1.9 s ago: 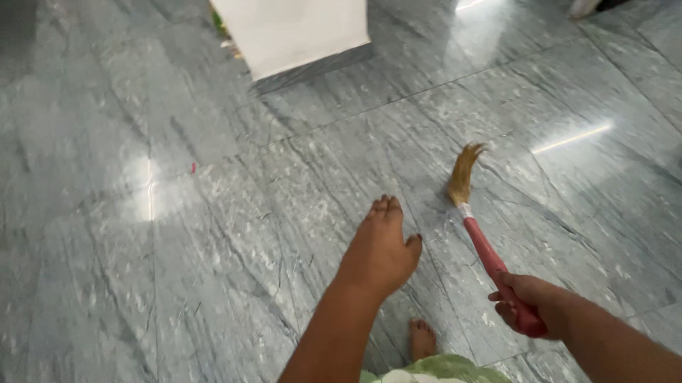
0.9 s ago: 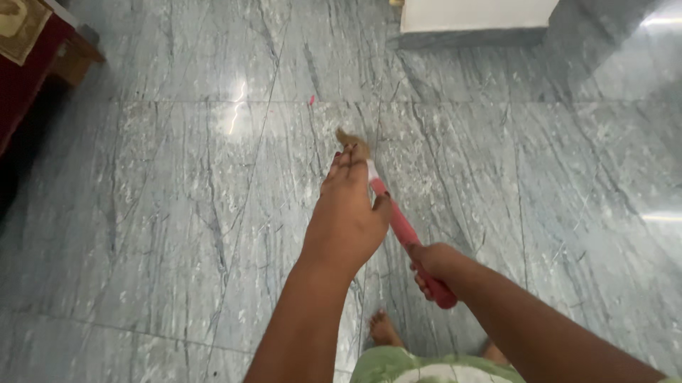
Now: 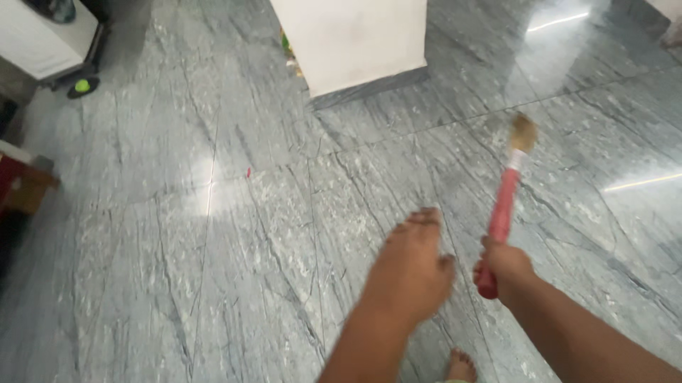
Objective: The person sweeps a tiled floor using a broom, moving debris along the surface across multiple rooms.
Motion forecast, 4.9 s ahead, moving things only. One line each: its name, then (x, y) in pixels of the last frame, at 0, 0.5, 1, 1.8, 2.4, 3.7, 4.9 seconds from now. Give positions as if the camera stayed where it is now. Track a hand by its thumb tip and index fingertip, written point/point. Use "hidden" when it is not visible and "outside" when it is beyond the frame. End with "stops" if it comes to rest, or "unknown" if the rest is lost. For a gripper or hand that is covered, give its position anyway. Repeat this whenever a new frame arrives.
grass broom with pink handle: (506, 194) (607, 283) (590, 283) (384, 230) (329, 192) (653, 260) (391, 198)
left hand: (447, 258)/(430, 212) (551, 240)/(546, 202) (507, 219)/(500, 182) (292, 224)/(283, 205) (328, 214)/(315, 194) (566, 197)/(558, 162) (304, 172)/(286, 147)
right hand: (486, 238)/(482, 256) (566, 311)/(562, 316) (569, 312)/(568, 324) (384, 277)/(394, 280) (371, 236)/(383, 242) (635, 290)/(629, 308) (415, 222)/(421, 238)

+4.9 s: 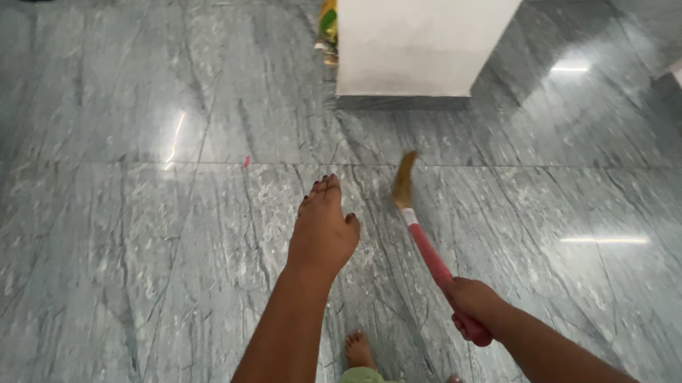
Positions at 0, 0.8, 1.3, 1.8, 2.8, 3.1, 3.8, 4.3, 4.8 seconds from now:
grass broom with pink handle: (424, 245) (451, 193) (678, 284) (658, 325) (480, 215) (408, 212) (321, 223) (318, 223) (340, 244)
left hand: (349, 215)/(330, 178) (449, 234)/(434, 187) (640, 276)/(637, 221) (658, 282)/(654, 223) (427, 203)/(403, 157) (354, 220)/(323, 181) (300, 269)/(255, 246) (343, 302)/(291, 283) (356, 345)/(303, 327)
right hand: (449, 280)/(452, 299) (491, 260)/(480, 252) (671, 333)/(655, 336) (661, 363)/(642, 370) (484, 245)/(485, 255) (417, 242)/(423, 251) (350, 249)/(354, 249) (360, 256)/(359, 251) (375, 275)/(375, 269)

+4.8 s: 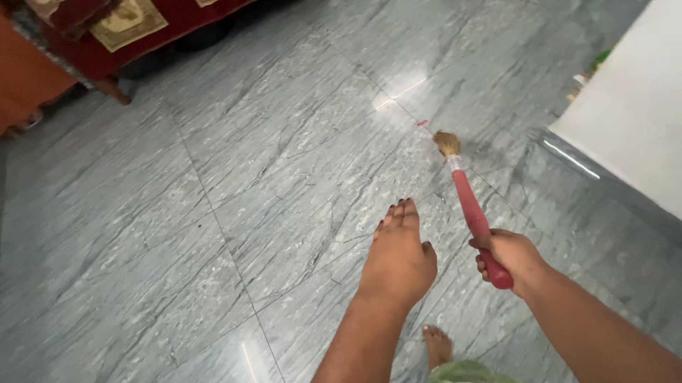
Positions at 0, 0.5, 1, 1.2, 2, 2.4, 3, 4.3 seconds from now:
grass broom with pink handle: (468, 198) (492, 251) (515, 300) (529, 320) outside outside outside hidden
left hand: (425, 245)/(404, 200) (434, 316)/(417, 263) (465, 359)/(448, 299) outside/(470, 330) outside outside outside unknown
right hand: (471, 242)/(473, 241) (490, 303)/(490, 299) (515, 362)/(510, 353) outside/(525, 375) outside outside outside unknown

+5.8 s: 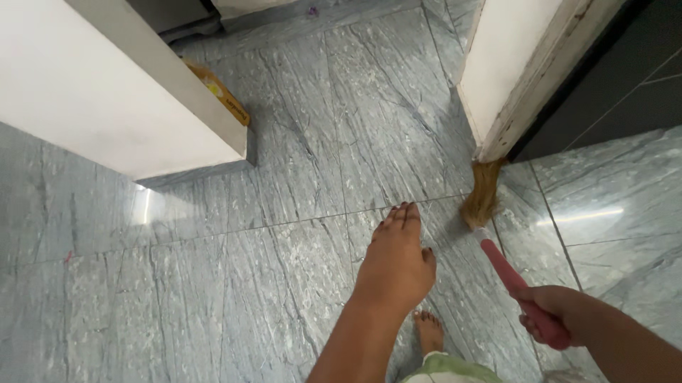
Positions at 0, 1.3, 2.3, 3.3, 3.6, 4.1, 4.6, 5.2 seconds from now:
grass broom with pink handle: (497, 257) (417, 249) (285, 240) (481, 195) (475, 187) (388, 189) (285, 205) (316, 201)
left hand: (425, 250)/(409, 207) (267, 264)/(247, 226) (228, 279)/(203, 246) (384, 187)/(361, 148) (363, 185)/(345, 148) (267, 189)/(249, 158) (232, 221)/(213, 194) (290, 214)/(275, 182)
right hand: (512, 292)/(520, 305) (428, 274)/(437, 291) (314, 259)/(328, 278) (487, 242)/(492, 242) (479, 234)/(487, 231) (393, 231)/(402, 224) (318, 238)/(320, 216) (367, 232)/(366, 212)

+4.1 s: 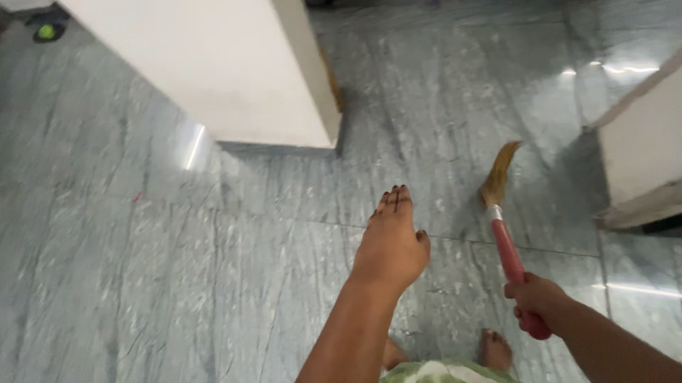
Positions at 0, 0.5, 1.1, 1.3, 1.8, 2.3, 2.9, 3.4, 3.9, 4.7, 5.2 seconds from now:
grass broom with pink handle: (504, 240) (387, 229) (441, 243) (517, 251) (621, 267) (592, 236) (469, 219) (428, 190) (407, 233) (519, 241) (606, 305)
left hand: (420, 232)/(401, 189) (365, 253)/(346, 215) (439, 266)/(421, 222) (493, 276)/(480, 227) (566, 269)/(553, 221) (554, 259)/(539, 211) (440, 244)/(421, 205) (371, 237)/(356, 203) (392, 229)/(382, 193) (491, 263)/(488, 220) (598, 287)/(612, 245)
right hand: (505, 291)/(510, 283) (422, 278)/(422, 251) (510, 303)/(496, 271) (591, 314)/(570, 292) (650, 310)/(639, 319) (612, 275)/(605, 287) (494, 253)/(503, 264) (455, 219)/(461, 229) (443, 246)/(454, 256) (587, 302)/(585, 309) (633, 363)/outside

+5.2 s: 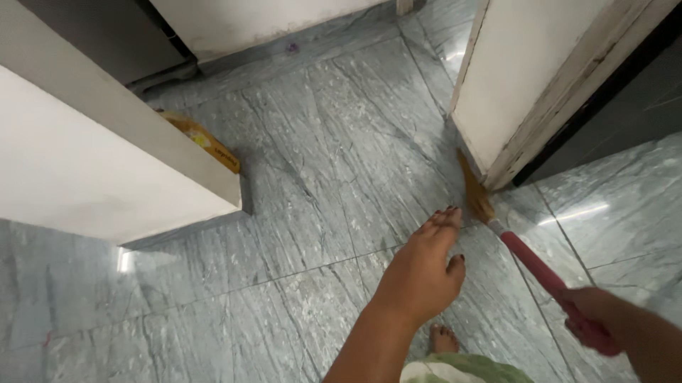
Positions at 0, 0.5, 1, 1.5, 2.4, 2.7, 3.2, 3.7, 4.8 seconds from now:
grass broom with pink handle: (520, 250) (531, 244) (438, 250) (324, 278) (485, 246) (540, 265) (526, 264) (466, 293) (264, 324)
left hand: (457, 259)/(455, 216) (472, 261)/(455, 212) (321, 264)/(288, 226) (213, 338)/(178, 315) (371, 295)/(354, 256) (426, 296)/(410, 252) (431, 309)/(413, 265) (337, 349)/(317, 305) outside/(259, 344)
right hand: (559, 292)/(565, 311) (570, 282)/(571, 308) (467, 273)/(481, 293) (356, 298)/(374, 307) (511, 308)/(520, 318) (562, 307)/(571, 319) (565, 308)/(567, 329) (505, 324)/(508, 347) (358, 355)/(366, 333)

